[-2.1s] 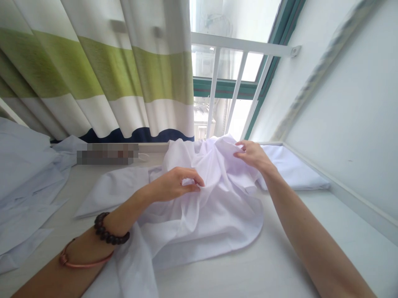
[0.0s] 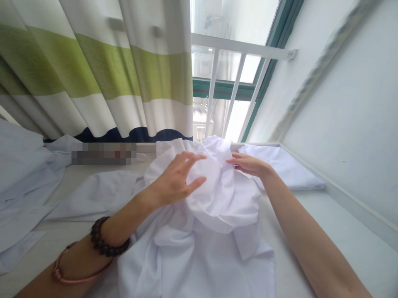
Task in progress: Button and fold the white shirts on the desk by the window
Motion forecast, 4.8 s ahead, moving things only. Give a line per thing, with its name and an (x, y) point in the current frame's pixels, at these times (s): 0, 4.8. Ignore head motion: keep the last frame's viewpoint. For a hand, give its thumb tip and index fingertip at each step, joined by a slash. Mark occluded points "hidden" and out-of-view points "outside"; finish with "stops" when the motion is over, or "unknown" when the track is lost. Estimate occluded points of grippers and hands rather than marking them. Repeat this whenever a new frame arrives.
white shirt: (202, 215) (190, 219)
left hand: (204, 179)/(205, 160) (140, 171)/(133, 172)

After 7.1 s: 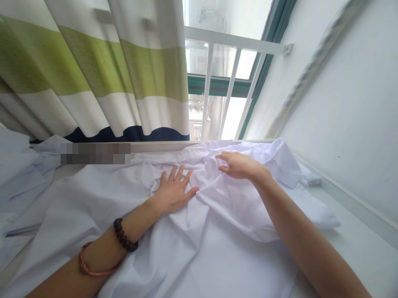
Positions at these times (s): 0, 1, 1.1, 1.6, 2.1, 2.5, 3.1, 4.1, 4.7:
white shirt: (199, 222) (195, 209) (194, 209) (191, 210) (191, 217) (188, 216) (188, 219) stops
left hand: (197, 186)/(190, 171) (161, 167)/(163, 164) (160, 167)/(161, 165) (158, 155)/(157, 156) (140, 164)/(143, 163) (149, 151)/(151, 148) (145, 158)/(146, 155) (148, 166)/(150, 164) (128, 155)/(129, 154)
right hand: (223, 168)/(220, 163) (224, 165)/(213, 158) (223, 163)/(214, 158) (215, 162)/(215, 164) (182, 165)/(181, 163) (177, 161)/(177, 156) (171, 161)/(167, 160) (175, 162)/(176, 158) (196, 153)/(189, 152)

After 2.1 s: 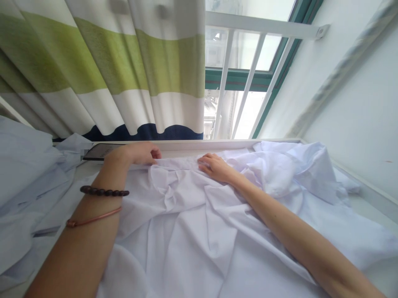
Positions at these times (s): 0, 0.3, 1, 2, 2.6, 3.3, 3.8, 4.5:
left hand: (157, 164)/(159, 162) (167, 150)/(168, 147) (164, 158)/(163, 155) (168, 167)/(169, 165) (147, 155)/(147, 153) (176, 156)/(177, 151) (175, 157)/(175, 154) (176, 158)/(177, 157)
right hand: (199, 165)/(197, 162) (195, 161)/(194, 155) (190, 161)/(186, 161) (194, 162)/(197, 158) (215, 152)/(209, 152) (202, 162)/(200, 157) (215, 155)/(213, 152) (204, 165)/(201, 161)

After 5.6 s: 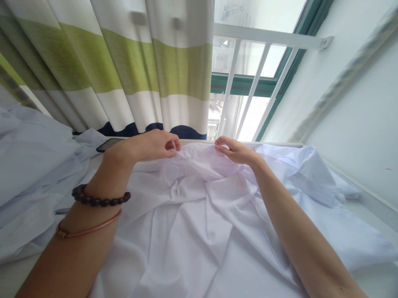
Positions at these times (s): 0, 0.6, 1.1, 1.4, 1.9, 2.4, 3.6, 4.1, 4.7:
left hand: (175, 155)/(177, 154) (184, 157)/(184, 155) (178, 154)/(179, 151) (171, 145)/(171, 144) (156, 139)/(153, 141) unknown
right hand: (216, 147)/(215, 149) (222, 136)/(223, 140) (228, 132)/(228, 138) (226, 139)/(233, 142) (242, 138)/(256, 138) (241, 141)/(242, 144) (217, 148)/(216, 149) (238, 139)/(237, 141) (236, 151)/(237, 151)

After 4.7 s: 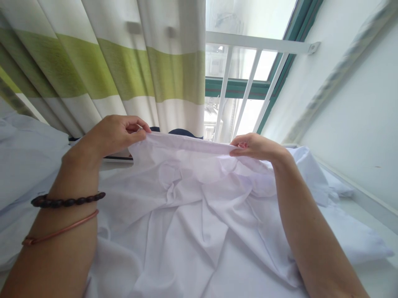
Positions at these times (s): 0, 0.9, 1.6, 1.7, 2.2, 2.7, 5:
white shirt: (205, 219) (207, 218) (205, 208) (202, 205) (201, 199) (206, 212) (206, 218)
left hand: (144, 136)/(146, 135) (172, 141)/(171, 143) (160, 142)/(161, 137) (157, 131)/(156, 126) (171, 129)/(171, 124) (195, 173)/(194, 162) (159, 177)/(160, 166)
right hand: (230, 153)/(232, 153) (240, 150)/(240, 153) (250, 120)/(251, 120) (246, 121)/(246, 120) (235, 130)/(236, 128) (226, 168)/(230, 158) (234, 220)/(228, 219)

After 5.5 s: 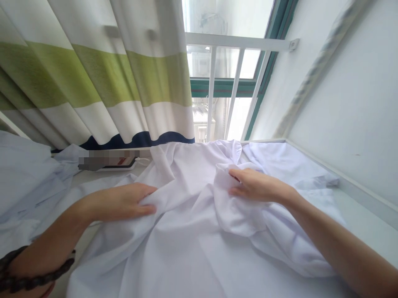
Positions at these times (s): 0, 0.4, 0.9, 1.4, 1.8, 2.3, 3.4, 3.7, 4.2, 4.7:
white shirt: (202, 222) (203, 224) (206, 217) (205, 227) (205, 220) (205, 222) (195, 201) (194, 197) stops
left hand: (159, 205)/(160, 199) (200, 207)/(194, 220) (178, 153)/(173, 168) unknown
right hand: (232, 191)/(237, 187) (230, 207)/(236, 212) (234, 145)/(238, 151) (234, 166)/(234, 163) (232, 152)/(235, 155) (234, 139)/(234, 139) (208, 152)/(212, 158) (205, 152)/(210, 159) (210, 149)/(212, 156) (206, 152)/(205, 155)

